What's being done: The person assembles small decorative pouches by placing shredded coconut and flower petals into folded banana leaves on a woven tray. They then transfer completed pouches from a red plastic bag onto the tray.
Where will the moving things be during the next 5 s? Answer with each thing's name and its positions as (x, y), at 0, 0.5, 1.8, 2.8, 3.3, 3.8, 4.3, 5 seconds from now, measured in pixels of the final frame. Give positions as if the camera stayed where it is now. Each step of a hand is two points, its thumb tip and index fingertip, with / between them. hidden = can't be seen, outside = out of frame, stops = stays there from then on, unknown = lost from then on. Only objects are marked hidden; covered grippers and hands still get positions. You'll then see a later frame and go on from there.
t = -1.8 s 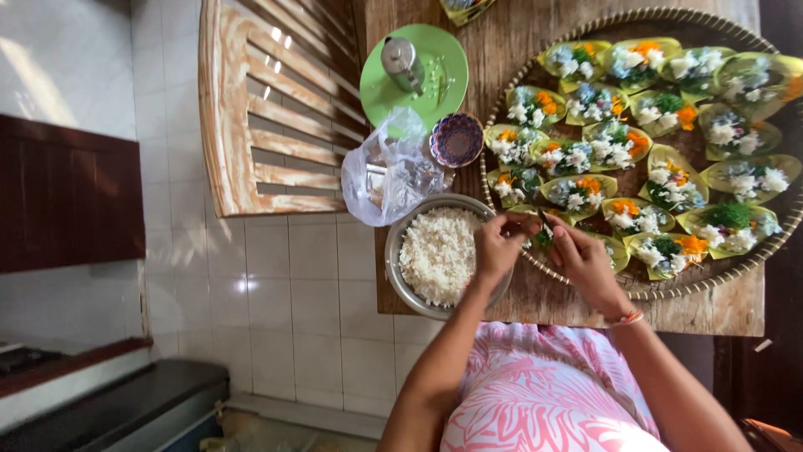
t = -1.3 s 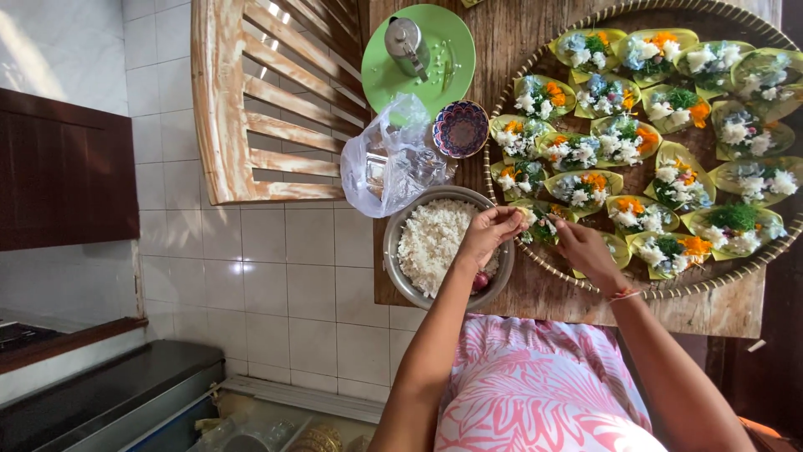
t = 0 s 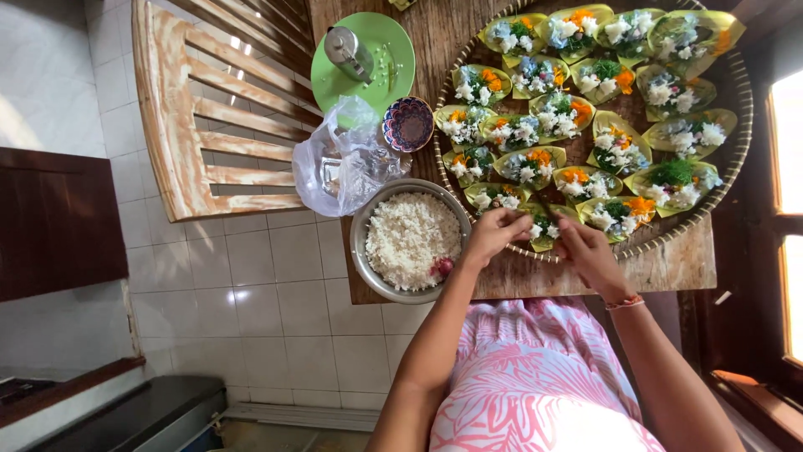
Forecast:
small knife with wooden handle: (551, 216) (570, 221) (603, 197) (637, 198) (636, 205) (650, 191) (695, 192) (642, 148)
small piece of ginger: (527, 222) (538, 218) (574, 198) (613, 203) (610, 203) (624, 199) (641, 190) (618, 170)
left hand: (528, 220)/(529, 219) (536, 216)/(540, 213) (573, 192)/(575, 190) (625, 204)/(619, 201) (616, 205)/(613, 191) (634, 197)/(638, 195) (645, 186)/(644, 187) (627, 168)/(627, 164)
right hand: (563, 224)/(551, 220) (576, 225)/(566, 247) (604, 191)/(600, 216) (642, 202)/(631, 198) (659, 219)/(642, 203) (656, 210)/(651, 191) (704, 193)/(694, 186) (659, 172)/(656, 150)

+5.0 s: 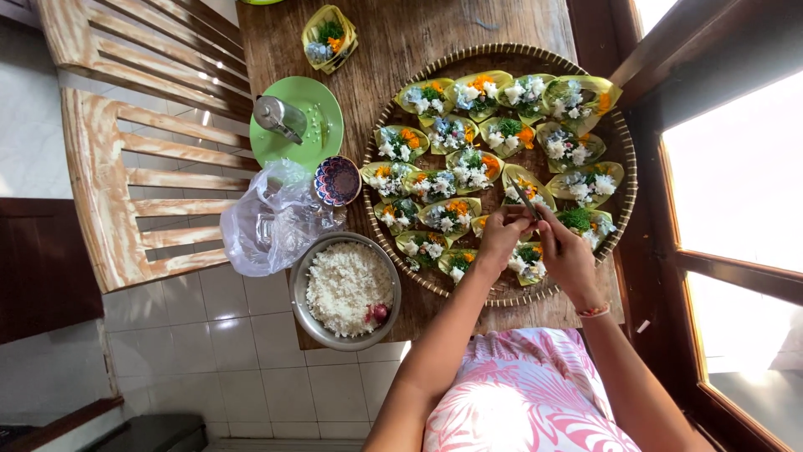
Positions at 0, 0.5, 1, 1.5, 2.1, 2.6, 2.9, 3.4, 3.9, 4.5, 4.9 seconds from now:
small knife with wooden handle: (528, 203) (525, 196) (462, 206) (381, 203) (361, 177) (377, 164) (414, 173) (406, 173) (432, 164) (473, 167) (472, 159)
small piece of ginger: (523, 216) (496, 208) (459, 214) (391, 212) (361, 186) (384, 178) (384, 178) (413, 181) (432, 170) (443, 170) (473, 170)
left hand: (529, 214)/(531, 210) (495, 206)/(497, 203) (459, 214)/(458, 205) (388, 206)/(393, 203) (361, 189)/(365, 184) (385, 172)/(386, 171) (382, 176)/(385, 174) (412, 187)/(411, 173) (433, 168)/(434, 166) (439, 166)/(443, 165) (470, 176)/(473, 167)
right hand: (542, 226)/(542, 204) (531, 199)/(532, 217) (476, 220)/(467, 207) (393, 214)/(390, 195) (368, 182)/(365, 176) (389, 182)/(390, 163) (416, 180)/(419, 172) (414, 185)/(409, 169) (437, 172)/(437, 157) (477, 168)/(475, 190) (482, 179)/(479, 164)

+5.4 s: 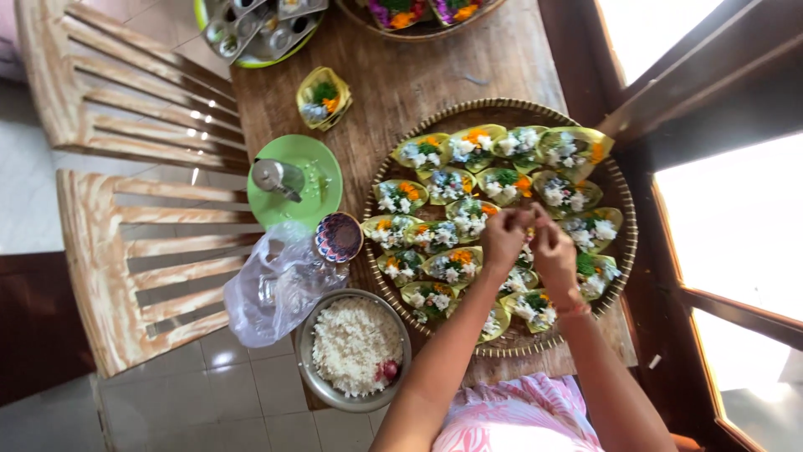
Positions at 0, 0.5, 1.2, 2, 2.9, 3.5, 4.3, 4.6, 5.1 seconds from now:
small knife with wooden handle: (534, 210) (605, 235) (571, 208) (567, 185) (528, 184) (574, 142) (504, 165) (501, 178) (517, 176)
small piece of ginger: (524, 216) (571, 221) (558, 209) (518, 197) (518, 192) (539, 156) (502, 178) (490, 179) (473, 188)
left hand: (524, 215)/(523, 215) (571, 215)/(574, 218) (557, 216)/(562, 203) (526, 197)/(516, 197) (519, 192)/(519, 184) (539, 156)/(536, 151) (502, 178)/(498, 170) (491, 177)/(487, 174) (475, 184)/(476, 181)
right hand: (539, 222)/(535, 207) (610, 238)/(599, 229) (578, 222)/(572, 205) (577, 192)/(563, 214) (535, 201)/(527, 183) (580, 153)/(575, 141) (513, 182)/(513, 165) (505, 182)/(501, 173) (509, 186)/(513, 184)

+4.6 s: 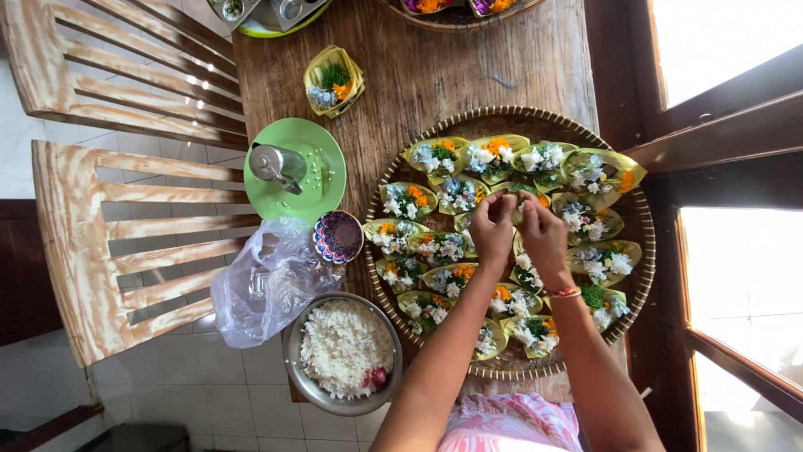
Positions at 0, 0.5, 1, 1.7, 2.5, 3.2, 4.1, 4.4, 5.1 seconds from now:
small knife with wooden handle: (522, 198) (539, 196) (508, 205) (551, 164) (504, 170) (505, 153) (441, 151) (429, 164) (408, 193)
small piece of ginger: (511, 198) (490, 203) (501, 204) (515, 175) (503, 178) (482, 168) (425, 172) (424, 175) (387, 203)
left hand: (512, 197)/(507, 192) (492, 200)/(493, 196) (500, 206)/(498, 194) (516, 175)/(520, 168) (504, 183)/(503, 169) (482, 169)/(482, 164) (420, 174)/(416, 166) (423, 183)/(419, 174) (379, 205)/(378, 198)
right hand: (526, 205)/(523, 192) (529, 206)/(533, 203) (518, 219)/(509, 197) (566, 173)/(547, 178) (518, 189)/(516, 165) (515, 155)/(504, 169) (455, 158)/(448, 168) (437, 174)/(429, 171) (411, 198)/(410, 191)

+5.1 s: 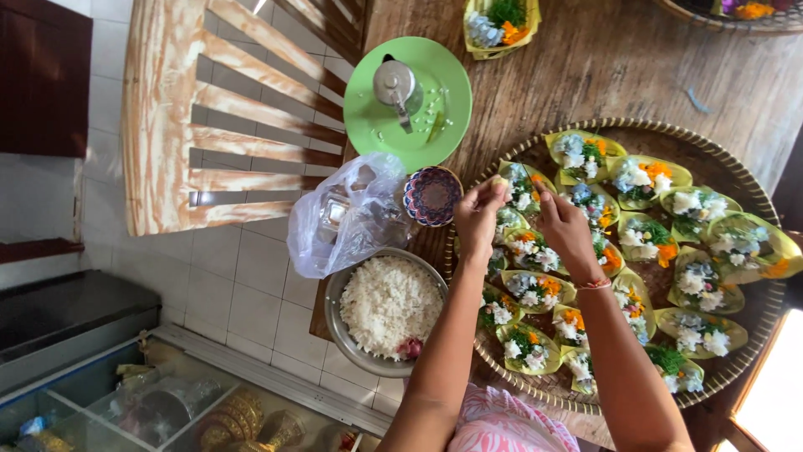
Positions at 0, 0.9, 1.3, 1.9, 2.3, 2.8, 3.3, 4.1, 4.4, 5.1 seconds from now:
small knife with wooden handle: (538, 186) (567, 197) (586, 217) (498, 275) (470, 297) (469, 369) hidden hidden hidden outside
small piece of ginger: (502, 185) (558, 206) (562, 203) (438, 304) (429, 315) (420, 328) hidden hidden hidden hidden
left hand: (501, 186)/(500, 176) (562, 209)/(561, 203) (568, 210)/(566, 207) (443, 318)/(432, 301) (411, 349)/(404, 336) (448, 400)/(449, 388) outside outside outside outside
right hand: (543, 194)/(538, 183) (575, 214)/(576, 193) (595, 221)/(589, 215) (481, 311)/(488, 281) (449, 354)/(466, 338) (454, 400)/(467, 389) (433, 448)/(447, 440) outside outside unknown

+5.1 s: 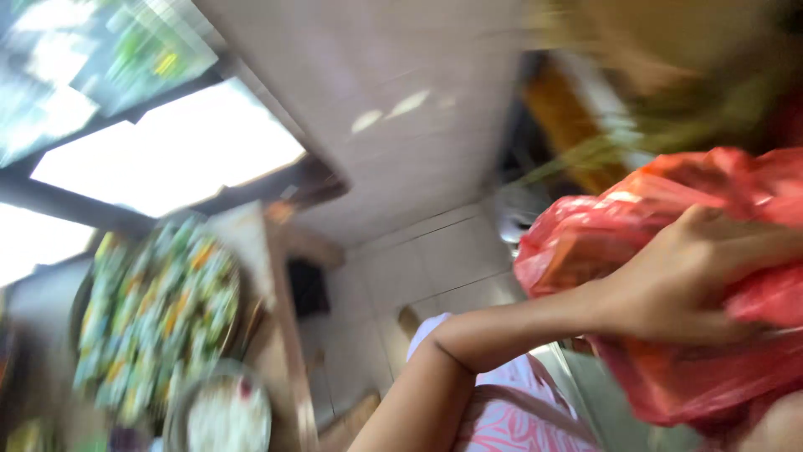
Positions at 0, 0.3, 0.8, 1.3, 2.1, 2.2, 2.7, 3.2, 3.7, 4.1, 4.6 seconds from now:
round woven tray of leaf pouches: (157, 320) (157, 320) (157, 320) (157, 320) (157, 320) (157, 320) (207, 242) (162, 247) (172, 245) stops
red plastic bag: (678, 282) (405, 214) (279, 185) (214, 167) (152, 222) (154, 221) (148, 230) (142, 244) (150, 242) (216, 188) (249, 191)
left hand: (757, 319)/outside (422, 247)/(402, 204) (284, 181)/(268, 169) (227, 170)/(202, 171) (156, 230)/(149, 234) (145, 235)/(139, 238) (151, 242)/(148, 247) (153, 250)/(148, 256) (164, 241)/(162, 246) (201, 181)/(195, 184) (245, 189)/(234, 190)

